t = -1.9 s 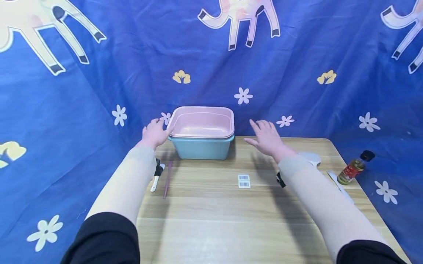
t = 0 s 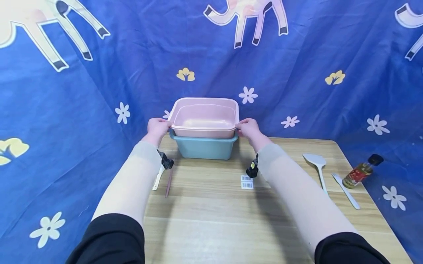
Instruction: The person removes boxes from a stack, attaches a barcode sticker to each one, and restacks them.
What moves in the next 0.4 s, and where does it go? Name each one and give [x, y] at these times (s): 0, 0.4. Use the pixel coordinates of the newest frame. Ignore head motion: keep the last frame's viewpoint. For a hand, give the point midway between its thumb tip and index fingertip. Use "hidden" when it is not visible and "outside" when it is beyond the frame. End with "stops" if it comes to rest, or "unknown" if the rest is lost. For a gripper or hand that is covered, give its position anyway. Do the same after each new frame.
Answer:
pink plastic box: [204, 119] [205, 107]
left hand: [158, 122] [157, 108]
right hand: [226, 125] [232, 111]

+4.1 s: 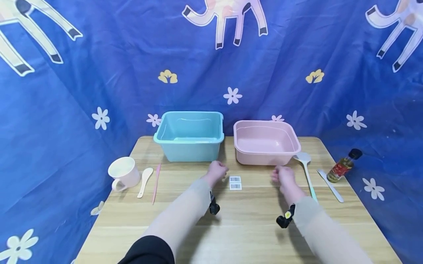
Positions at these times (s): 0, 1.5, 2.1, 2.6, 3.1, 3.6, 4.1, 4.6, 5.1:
white barcode sticker: [235, 179] [233, 173] [233, 169] [233, 167] [232, 170] [232, 171] [234, 169] [239, 164] [240, 164]
white barcode sticker: [235, 186] [233, 181] [233, 178] stops
light blue sticker backing sheet: [235, 183] [233, 178] [233, 173] [232, 171] [233, 174] [233, 175] [234, 173] [233, 170] [231, 170]
left hand: [216, 170] [217, 179] [217, 175] [220, 172] [222, 172] [222, 173] [222, 173] [219, 173] [215, 173]
right hand: [266, 168] [225, 180] [228, 170] [222, 171] [223, 171] [223, 171] [227, 168] [232, 166] [234, 165]

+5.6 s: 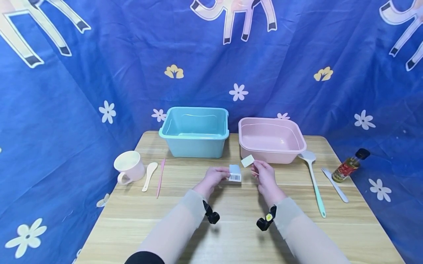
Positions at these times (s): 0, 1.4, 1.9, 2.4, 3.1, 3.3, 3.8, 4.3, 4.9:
white barcode sticker: [247, 161] [239, 162] [235, 159] [233, 159] [214, 163] [207, 162] [196, 158] [195, 153] [194, 151]
white barcode sticker: [235, 177] [229, 185] [229, 185] [229, 185] [229, 185] [229, 185] hidden hidden hidden
light blue sticker backing sheet: [235, 172] [229, 181] [229, 181] [229, 181] [229, 181] [229, 181] hidden hidden hidden
left hand: [219, 175] [220, 161] [224, 159] [218, 161] [198, 165] [191, 166] [181, 160] [180, 154] [180, 153]
right hand: [242, 162] [235, 161] [226, 162] [225, 163] [208, 164] [201, 163] [189, 161] [187, 156] [187, 155]

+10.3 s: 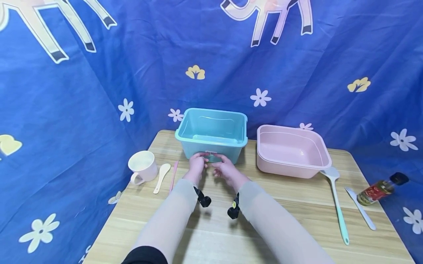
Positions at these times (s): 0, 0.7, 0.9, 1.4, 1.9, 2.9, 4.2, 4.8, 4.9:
white barcode sticker: hidden [244, 196] [244, 196] [244, 196] [246, 196] [248, 188] [250, 188] [254, 185] [255, 185]
light blue sticker backing sheet: hidden [244, 192] [244, 192] [244, 192] [248, 192] [248, 183] [246, 182] stops
left hand: [196, 158] [197, 160] [204, 166] [224, 188] [229, 192] [233, 185] [236, 186] [230, 184] [229, 184]
right hand: [201, 160] [204, 163] [216, 165] [242, 189] [240, 196] [239, 187] [239, 188] [246, 185] [246, 185]

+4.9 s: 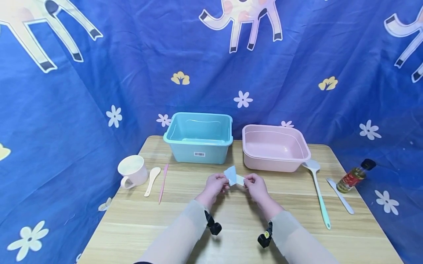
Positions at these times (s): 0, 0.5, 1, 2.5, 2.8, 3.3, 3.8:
light blue sticker backing sheet: [231, 175] [230, 176] [227, 184] [221, 181] stops
left hand: [217, 181] [215, 179] [212, 185] [232, 182] [229, 181] [227, 179] [233, 180]
right hand: [233, 181] [236, 181] [240, 181] [232, 180] [231, 180] [235, 182] [242, 183]

